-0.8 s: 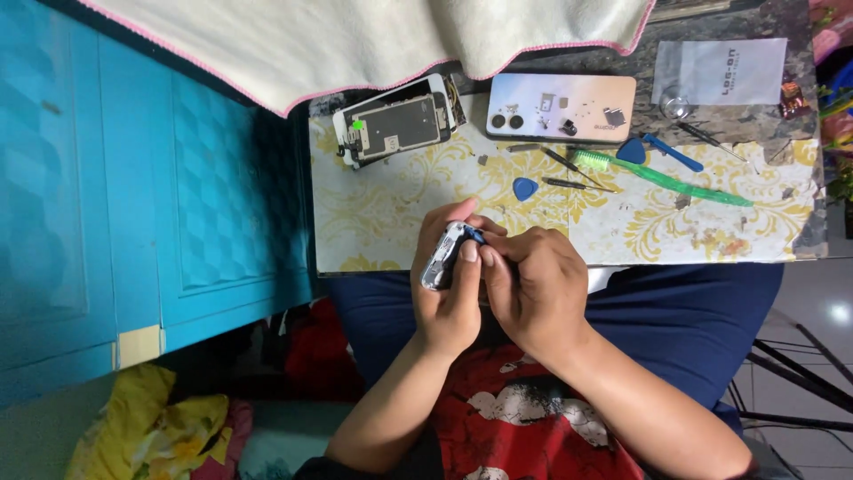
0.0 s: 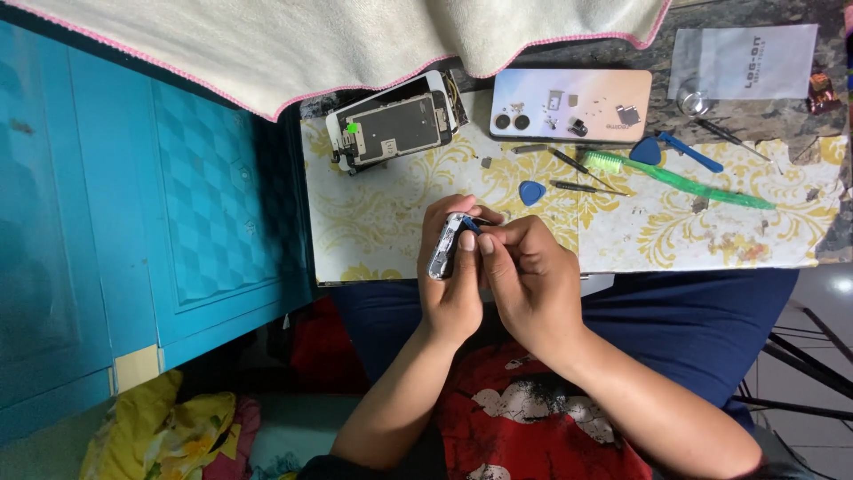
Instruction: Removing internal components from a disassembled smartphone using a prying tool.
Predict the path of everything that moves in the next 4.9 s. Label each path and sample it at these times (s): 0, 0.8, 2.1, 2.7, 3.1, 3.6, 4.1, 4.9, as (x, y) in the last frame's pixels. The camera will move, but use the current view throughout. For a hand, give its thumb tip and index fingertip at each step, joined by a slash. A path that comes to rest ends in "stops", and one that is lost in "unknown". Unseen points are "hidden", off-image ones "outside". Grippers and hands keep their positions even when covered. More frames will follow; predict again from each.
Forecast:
disassembled smartphone chassis: (461, 249) (456, 210) (458, 223) (455, 222) (456, 228) (458, 229) (462, 232) (466, 235)
left hand: (464, 232)/(470, 199) (459, 191)/(469, 166) (464, 205)/(464, 176) (458, 195)/(467, 168) (453, 195)/(446, 164) (459, 195)/(451, 166) (455, 196)/(448, 167) (469, 200)/(467, 177)
right hand: (492, 238)/(486, 245) (484, 202)/(479, 213) (490, 207)/(480, 213) (491, 212)/(477, 200) (485, 206)/(474, 197) (496, 216)/(468, 188) (506, 214)/(474, 187) (509, 213)/(482, 188)

